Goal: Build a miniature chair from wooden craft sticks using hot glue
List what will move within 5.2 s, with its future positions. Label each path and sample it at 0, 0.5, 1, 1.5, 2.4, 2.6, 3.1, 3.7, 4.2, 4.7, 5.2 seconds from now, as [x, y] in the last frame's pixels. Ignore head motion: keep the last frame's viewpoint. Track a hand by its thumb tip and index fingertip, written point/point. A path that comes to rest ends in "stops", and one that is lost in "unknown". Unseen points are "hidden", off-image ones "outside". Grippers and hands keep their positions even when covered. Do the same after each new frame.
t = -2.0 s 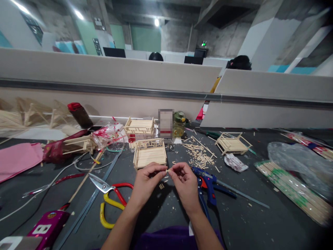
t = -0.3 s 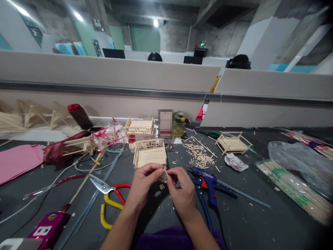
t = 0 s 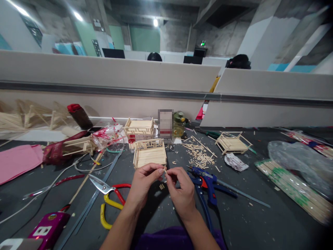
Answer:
blue hot glue gun: [208, 181] [208, 181] [208, 181] [203, 180] [187, 180] [185, 180] stops
small glued wooden stick assembly: [165, 169] [156, 170] stops
left hand: [165, 170]/[164, 169] [155, 165]/[155, 164] stops
right hand: [169, 175]/[165, 176] [174, 173]/[170, 173] [212, 186]/[218, 198] unknown

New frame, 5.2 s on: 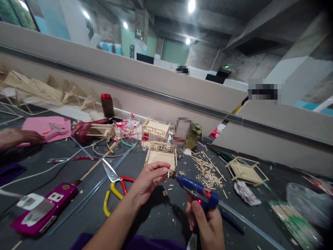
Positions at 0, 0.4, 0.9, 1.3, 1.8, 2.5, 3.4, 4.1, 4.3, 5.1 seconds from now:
blue hot glue gun: [200, 192] [210, 191] [219, 200] [215, 202] [217, 206] stops
small glued wooden stick assembly: [169, 173] [168, 173] [170, 175] [168, 173] [166, 172] [172, 180] [175, 183] stops
short wooden stick piece: [166, 193] [166, 193] [166, 193] [166, 193] [165, 190] [178, 182] stops
left hand: [170, 169]/[169, 166] [170, 169]/[169, 167] [172, 171]/[171, 169] [170, 171]/[169, 168] [169, 170]/[168, 166] [175, 177]/[174, 175] [177, 180]/[176, 177] [178, 180]/[177, 177] [177, 180]/[176, 177] [177, 176]/[177, 176]
right hand: [194, 200]/[192, 196] [210, 199]/[199, 199] [216, 198]/[212, 220] [212, 203]/[212, 214] [168, 194]/[162, 190] [181, 184]/[177, 184] [181, 184]/[178, 185] [181, 185]/[177, 186] stops

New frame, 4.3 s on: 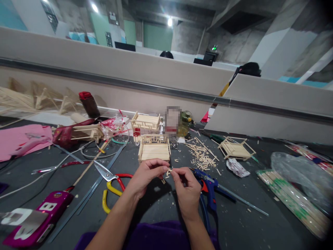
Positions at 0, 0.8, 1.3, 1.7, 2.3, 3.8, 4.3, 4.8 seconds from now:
blue hot glue gun: [210, 185] [210, 185] [210, 185] [210, 185] [210, 185] [210, 185] [218, 182] [226, 180]
small glued wooden stick assembly: [168, 172] [168, 169] [168, 170] [168, 170] [168, 170] [167, 170] [160, 165] [157, 165]
left hand: [170, 168]/[169, 166] [169, 165]/[170, 165] [171, 166]/[170, 169] [170, 166]/[170, 168] [170, 166]/[169, 169] [169, 166]/[168, 166] [162, 161]/[162, 162] [159, 161]/[159, 162]

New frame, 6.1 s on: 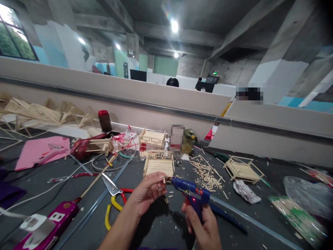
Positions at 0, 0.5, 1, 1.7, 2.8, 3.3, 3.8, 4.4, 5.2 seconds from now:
blue hot glue gun: [194, 193] [193, 193] [193, 194] [194, 194] [197, 194] [219, 203] [219, 209] stops
right hand: [189, 204]/[184, 202] [188, 205]/[185, 201] [188, 205]/[184, 200] [189, 206]/[185, 201] [193, 207]/[188, 206] [216, 205]/[214, 223] [198, 206]/[196, 210] [170, 202]/[163, 202] [177, 185]/[174, 188]

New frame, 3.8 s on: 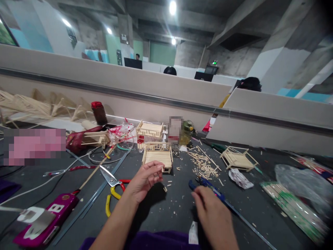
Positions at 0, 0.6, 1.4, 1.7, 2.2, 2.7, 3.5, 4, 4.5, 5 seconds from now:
short wooden stick piece: [165, 189] hidden hidden [170, 170] stops
left hand: [163, 167]/[163, 166] [163, 167]/[163, 168] [163, 167]/[163, 168] [164, 168]/[164, 169] [166, 169]/[165, 171] stops
right hand: [195, 194]/[194, 197] [168, 191]/[162, 191] [175, 175]/[172, 178] [175, 169]/[173, 169] [175, 172]/[170, 174] [174, 172]/[169, 174] [173, 173]/[169, 174] stops

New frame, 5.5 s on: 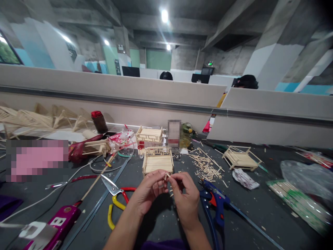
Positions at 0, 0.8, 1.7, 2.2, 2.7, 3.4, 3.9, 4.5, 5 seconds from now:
small glued wooden stick assembly: [166, 176] [166, 176] [165, 176] [166, 175] [163, 177] [169, 189] [169, 188] [172, 181] [172, 180]
left hand: [166, 173]/[168, 175] [167, 174]/[165, 176] [166, 173]/[163, 177] [165, 172]/[165, 177] [163, 172]/[162, 178] [171, 181]/[170, 189] [170, 182]/[169, 187] [166, 170]/[171, 177] [168, 172]/[172, 172]
right hand: [172, 178]/[169, 181] [169, 181]/[167, 186] [168, 179]/[166, 185] [168, 179]/[165, 184] [189, 181]/[189, 180] [180, 195]/[177, 190] [171, 194]/[169, 189] [172, 187]/[171, 193] [172, 187]/[171, 192]

